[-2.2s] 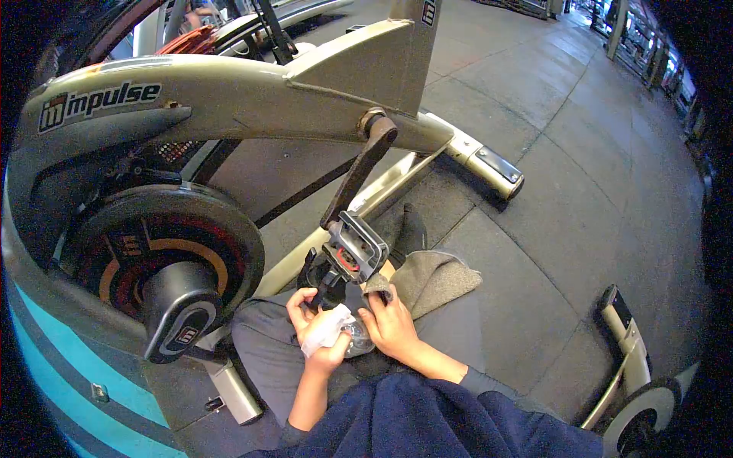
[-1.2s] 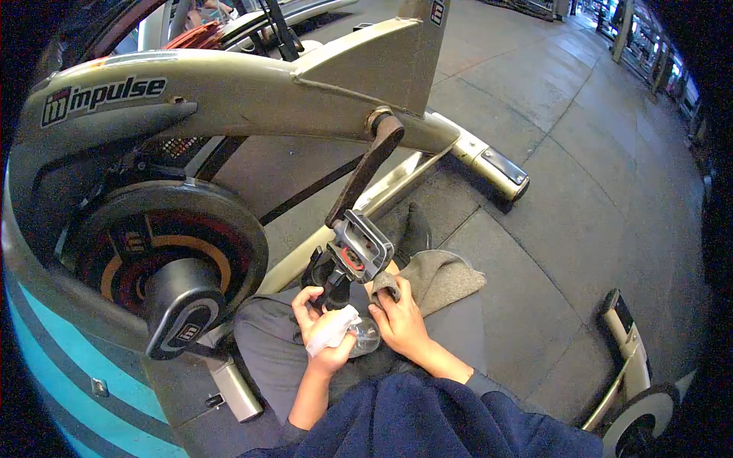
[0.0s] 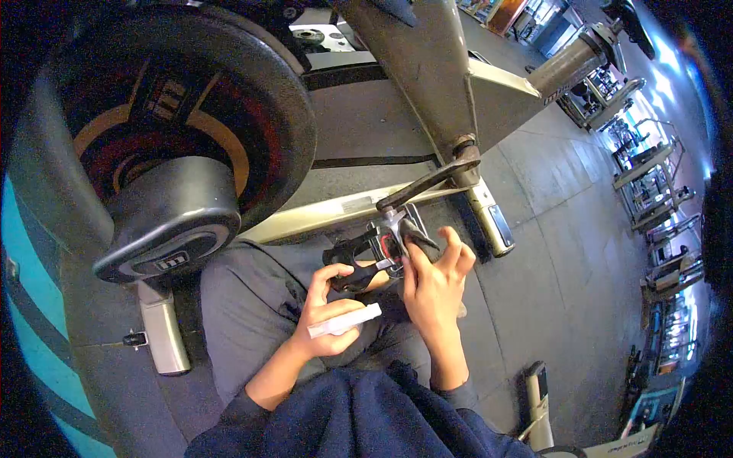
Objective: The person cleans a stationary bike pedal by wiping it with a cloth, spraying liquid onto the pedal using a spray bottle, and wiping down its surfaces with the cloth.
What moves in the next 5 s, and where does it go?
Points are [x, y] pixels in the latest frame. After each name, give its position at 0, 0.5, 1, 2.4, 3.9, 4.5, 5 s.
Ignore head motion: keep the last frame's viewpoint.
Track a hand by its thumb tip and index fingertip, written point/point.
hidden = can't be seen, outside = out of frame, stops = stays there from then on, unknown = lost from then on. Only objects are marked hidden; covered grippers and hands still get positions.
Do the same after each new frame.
gray-brown cleaning cloth: [419, 245] [419, 252] [414, 233] [418, 241] [418, 214] [420, 218] [428, 285]
right hand: [409, 264]/[411, 245] [410, 276]/[412, 252] [400, 251]/[404, 232] [401, 258]/[407, 236] [409, 229]/[416, 219] [412, 232]/[416, 223] [429, 288]/[435, 264]

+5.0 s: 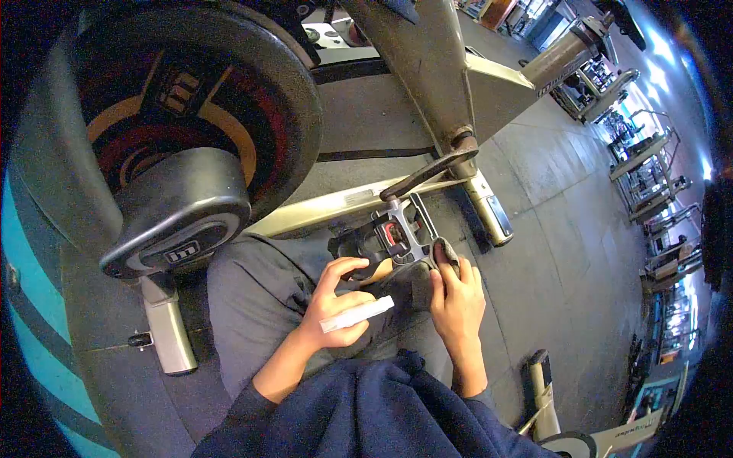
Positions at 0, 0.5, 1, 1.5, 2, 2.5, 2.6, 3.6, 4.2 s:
gray-brown cleaning cloth: [433, 270] [428, 213] [425, 257] [415, 247] [417, 232] [415, 230] [453, 284] stops
right hand: [434, 274]/[438, 250] [421, 229]/[424, 208] [415, 274]/[419, 260] [408, 264]/[410, 250] [409, 242]/[415, 233] [404, 246]/[411, 233] [395, 233]/[407, 224] [397, 217]/[410, 219] [396, 228]/[409, 224]

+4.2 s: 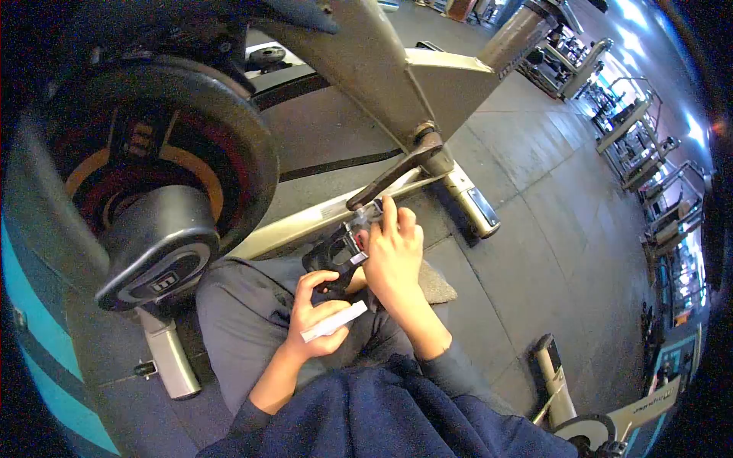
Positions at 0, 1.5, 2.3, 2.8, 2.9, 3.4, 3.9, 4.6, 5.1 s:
gray-brown cleaning cloth: [432, 284] [439, 286] [439, 288] [436, 285] [438, 286] [437, 286] [436, 286] [440, 288] [404, 256]
right hand: [365, 235]/[378, 230] [371, 249]/[384, 231] [372, 253]/[387, 224] [359, 229]/[378, 224] [361, 239]/[379, 226] [363, 235]/[378, 224] [363, 242]/[381, 224] [371, 259]/[377, 229] [381, 273]/[385, 244]

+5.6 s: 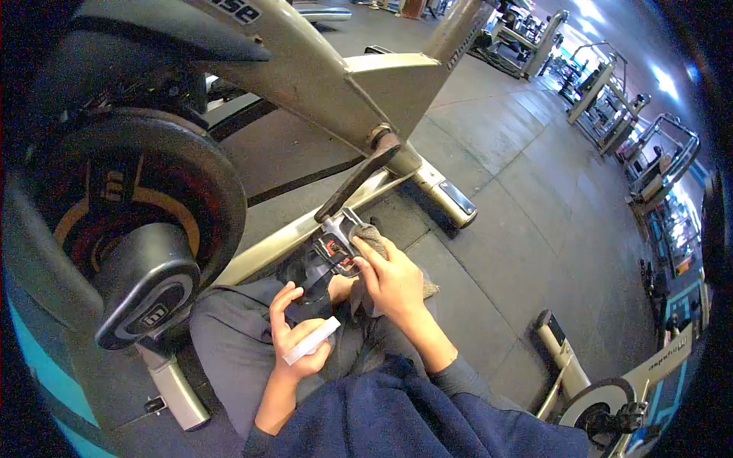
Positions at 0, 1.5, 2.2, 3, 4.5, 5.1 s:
gray-brown cleaning cloth: [371, 252] [361, 293] [371, 293] [366, 294] [372, 281] [389, 260]
right hand: [355, 262]/[358, 237] [354, 264]/[351, 245] [334, 246]/[328, 232] [337, 250]/[333, 236] [385, 259]/[378, 236] [401, 230]/[401, 220]

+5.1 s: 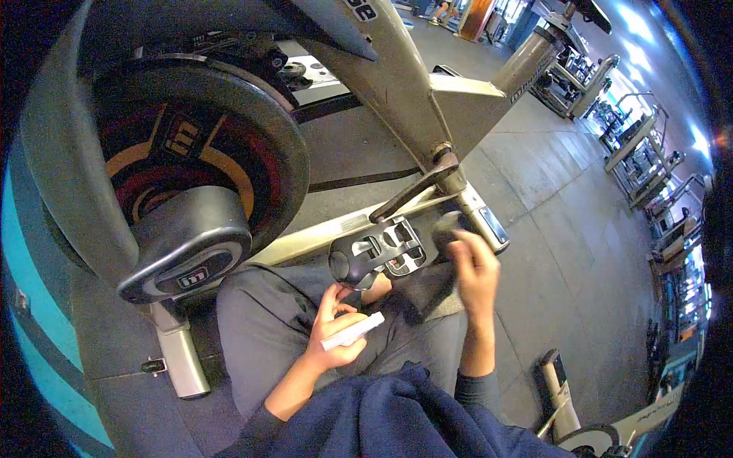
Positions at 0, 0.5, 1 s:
gray-brown cleaning cloth: [435, 269] [403, 294] [399, 299]
right hand: [453, 243]/[453, 234] [390, 254]/[387, 235] [386, 259]/[383, 235]

